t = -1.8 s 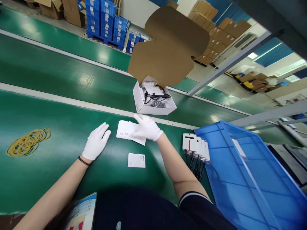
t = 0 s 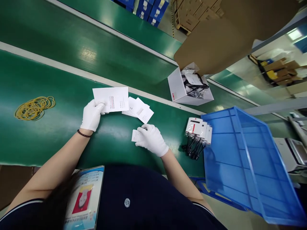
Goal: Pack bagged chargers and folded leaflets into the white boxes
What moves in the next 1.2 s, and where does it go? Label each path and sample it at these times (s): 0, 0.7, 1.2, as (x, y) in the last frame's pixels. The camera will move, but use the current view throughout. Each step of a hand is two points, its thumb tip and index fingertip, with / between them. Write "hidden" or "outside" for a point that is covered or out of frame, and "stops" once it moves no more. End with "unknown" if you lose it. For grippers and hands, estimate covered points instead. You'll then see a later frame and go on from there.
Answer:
folded white leaflet: (111, 100) (119, 104) (117, 103)
small white printed card: (138, 136) (142, 132) (138, 130)
left hand: (104, 103)/(105, 102) (111, 107)/(111, 107) (110, 106)/(110, 105)
right hand: (137, 145)/(138, 131) (143, 129)/(142, 129) (139, 129)/(138, 129)

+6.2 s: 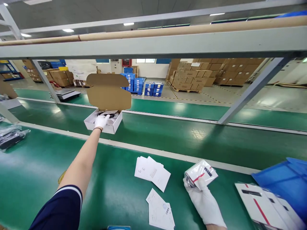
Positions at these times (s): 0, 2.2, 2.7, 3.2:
bagged white charger with black cables: (201, 174) (130, 124) (139, 133) (139, 133)
right hand: (198, 175)/(194, 171) (125, 131)/(125, 128) (147, 159)/(154, 152) (165, 178)/(166, 180)

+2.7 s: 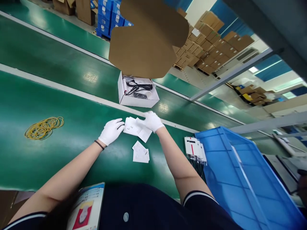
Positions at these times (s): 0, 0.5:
left hand: (123, 126)/(125, 125) (131, 132)/(129, 120)
right hand: (138, 119)/(143, 113) (152, 134)/(150, 135)

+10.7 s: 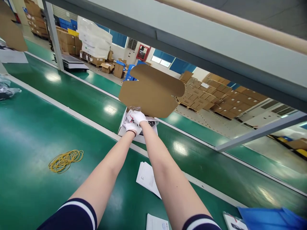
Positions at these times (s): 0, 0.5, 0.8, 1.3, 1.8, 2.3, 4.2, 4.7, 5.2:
bagged white charger with black cables: (134, 118) (141, 124) (149, 127) (172, 149) stops
bagged white charger with black cables: (235, 224) (235, 224) (235, 224) (235, 224) (235, 224) (235, 224) (219, 204) (214, 193) (162, 159)
folded white leaflet with card: (150, 179) (150, 179) (150, 179) (150, 179) (153, 173) (152, 204) hidden hidden (180, 182)
right hand: (130, 114)/(131, 114) (133, 119)/(136, 120) (136, 128)/(138, 123) (149, 170)/(155, 152) (155, 175)/(157, 164) (161, 191)/(157, 182) (229, 214)/(225, 210) (209, 181)/(194, 182) (182, 180)/(178, 174)

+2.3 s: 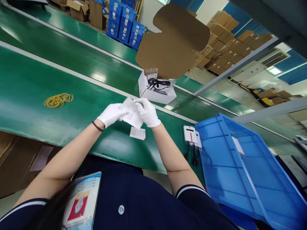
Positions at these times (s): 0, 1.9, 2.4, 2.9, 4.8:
bagged white charger with black cables: (190, 135) (182, 118) (180, 110) (144, 94) (159, 106)
folded white leaflet with card: (132, 112) hidden hidden (156, 99) (117, 89)
right hand: (138, 104)/(137, 102) (185, 118)/(184, 118) (176, 102)/(166, 104) (156, 101)/(154, 100) (160, 104)/(156, 106)

